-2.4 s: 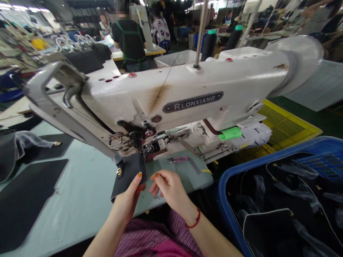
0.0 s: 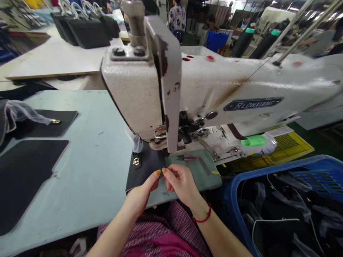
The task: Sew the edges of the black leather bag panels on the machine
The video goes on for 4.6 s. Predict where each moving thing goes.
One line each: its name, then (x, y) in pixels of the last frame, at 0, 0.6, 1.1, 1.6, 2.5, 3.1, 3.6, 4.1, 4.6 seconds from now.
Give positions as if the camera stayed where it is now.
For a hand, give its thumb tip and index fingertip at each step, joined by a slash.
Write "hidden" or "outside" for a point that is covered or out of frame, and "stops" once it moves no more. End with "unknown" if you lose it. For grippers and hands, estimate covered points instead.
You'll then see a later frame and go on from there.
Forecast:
black leather bag panel with wrapped handle: (146, 164) (143, 155) (136, 149) (130, 146) (130, 174) (135, 171) (137, 178) (134, 176) (129, 176)
left hand: (158, 172)/(158, 180) (157, 158)/(153, 170) (155, 151)/(149, 162) (154, 148)/(149, 158) unknown
right hand: (164, 169)/(167, 182) (161, 156)/(165, 171) (161, 155)/(158, 165) (160, 176)/(158, 186) (169, 167)/(167, 174) (155, 156)/(164, 169) (159, 153)/(169, 164) (167, 174)/(172, 187) (165, 175)/(168, 190)

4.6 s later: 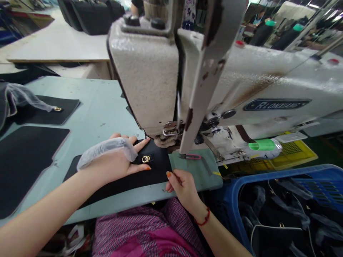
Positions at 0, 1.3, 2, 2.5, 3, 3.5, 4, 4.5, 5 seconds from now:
black leather bag panel with wrapped handle: (130, 171) (130, 150) (109, 155) stops
right hand: (167, 173)/(168, 189) (162, 146)/(158, 158) (168, 152)/(165, 152) (168, 150)/(165, 148) (167, 154)/(163, 151) (163, 147)/(162, 143) (166, 154)/(162, 148) (165, 152)/(158, 161) (162, 151)/(157, 162)

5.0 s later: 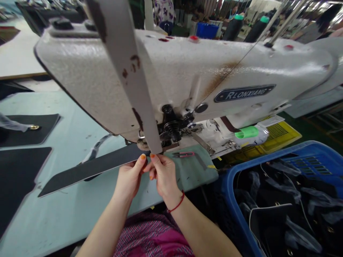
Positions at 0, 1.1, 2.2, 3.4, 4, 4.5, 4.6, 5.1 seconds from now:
black leather bag panel with wrapped handle: (96, 166) (95, 167) (95, 167) (101, 187) (108, 205) (112, 204) (113, 209) (131, 215)
left hand: (146, 155)/(144, 165) (148, 152)/(145, 160) (149, 150)/(145, 161) (147, 147)/(150, 156) (150, 182)/(154, 183) unknown
right hand: (152, 153)/(148, 165) (152, 153)/(151, 158) (154, 150)/(152, 158) (151, 186)/(149, 190) (159, 173)/(153, 174) (142, 155)/(147, 170) (144, 156)/(151, 170) (146, 157)/(154, 168)

